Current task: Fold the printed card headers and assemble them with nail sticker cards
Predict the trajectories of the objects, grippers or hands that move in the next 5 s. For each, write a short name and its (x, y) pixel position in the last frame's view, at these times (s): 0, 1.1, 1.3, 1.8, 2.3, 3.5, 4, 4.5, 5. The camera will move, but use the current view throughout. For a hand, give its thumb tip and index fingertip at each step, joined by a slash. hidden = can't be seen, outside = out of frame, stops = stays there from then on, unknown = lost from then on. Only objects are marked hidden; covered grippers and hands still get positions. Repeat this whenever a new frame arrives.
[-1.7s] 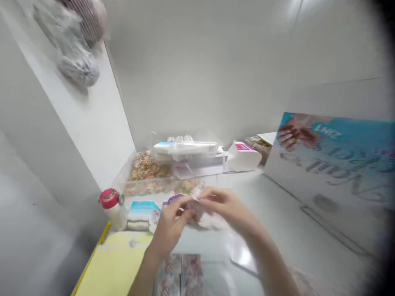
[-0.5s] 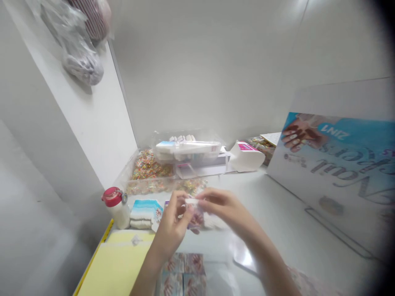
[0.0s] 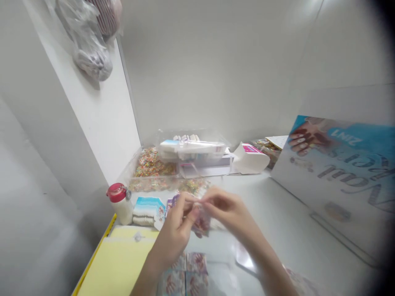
small printed nail sticker box: (201, 219) outside outside outside hidden hidden hidden hidden hidden
clear plastic bag of nail sticker boxes: (186, 276) (186, 276) (186, 276) outside outside outside outside (211, 293) (214, 295)
left hand: (198, 208)/(200, 207) outside outside outside outside outside outside/(204, 288) outside/(202, 284) outside/(200, 282)
right hand: (202, 202)/(200, 205) outside outside outside outside/(267, 295) (280, 276)/(272, 253) outside/(221, 293) outside/(218, 280) outside/(236, 289)

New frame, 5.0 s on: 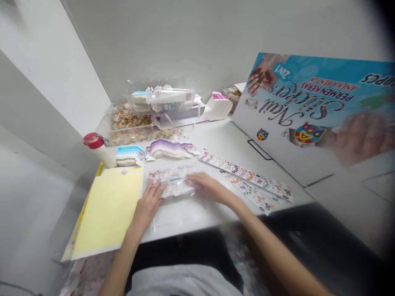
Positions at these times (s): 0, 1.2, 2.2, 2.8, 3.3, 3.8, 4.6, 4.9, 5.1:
thin adhesive backing strip: hidden hidden hidden hidden hidden (154, 225) (191, 222) (217, 218) (217, 222)
left hand: (161, 196)/(166, 182) (157, 199)/(149, 182) (155, 215)/(156, 216) (155, 215)/(157, 218) (152, 215)/(155, 218) (153, 215)/(155, 220) (153, 213)/(153, 218) stops
right hand: (198, 188)/(186, 179) (200, 189)/(187, 178) (153, 221)/(154, 224) (161, 224)/(153, 225) (159, 227)/(155, 224) (157, 223)/(152, 229) (221, 209)/(221, 210) (266, 205)/(269, 205) unknown

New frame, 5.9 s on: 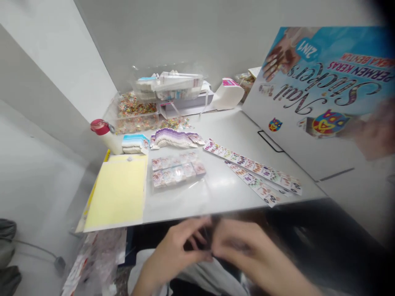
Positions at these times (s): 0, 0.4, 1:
thin adhesive backing strip: (210, 234) (145, 244) hidden
left hand: (209, 254)/(208, 222) (133, 264)/(131, 264) (79, 267)/(82, 265)
right hand: (215, 246)/(218, 257) (182, 233)/(183, 240) (185, 234)/(188, 236)

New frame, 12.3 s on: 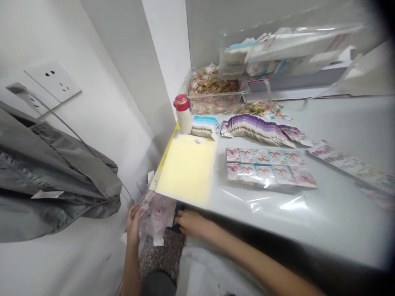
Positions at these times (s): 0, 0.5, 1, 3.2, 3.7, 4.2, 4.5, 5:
clear plastic bag of nail sticker boxes: (267, 169) (267, 169) (267, 166) (257, 163) (261, 162) (259, 162) (258, 162) (265, 162)
left hand: (140, 208)/(140, 204) (168, 204)/(164, 199) (241, 175)/(237, 156) unknown
right hand: (182, 229)/(177, 226) (261, 219)/(249, 219) (323, 180)/(319, 166) (301, 179)/(298, 181) (323, 193)/(302, 191) (335, 200)/(310, 192) (327, 202)/(310, 200) (346, 199)/(326, 196)

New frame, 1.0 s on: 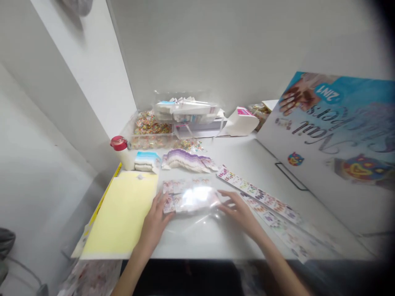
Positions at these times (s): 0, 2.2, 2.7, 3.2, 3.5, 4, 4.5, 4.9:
right hand: (220, 203)/(218, 192) (211, 205)/(209, 207) (220, 215)/(212, 215) (228, 218)/(216, 215) (226, 220)/(219, 221) (230, 216)/(223, 216) (227, 205)/(225, 210) (226, 199)/(224, 206)

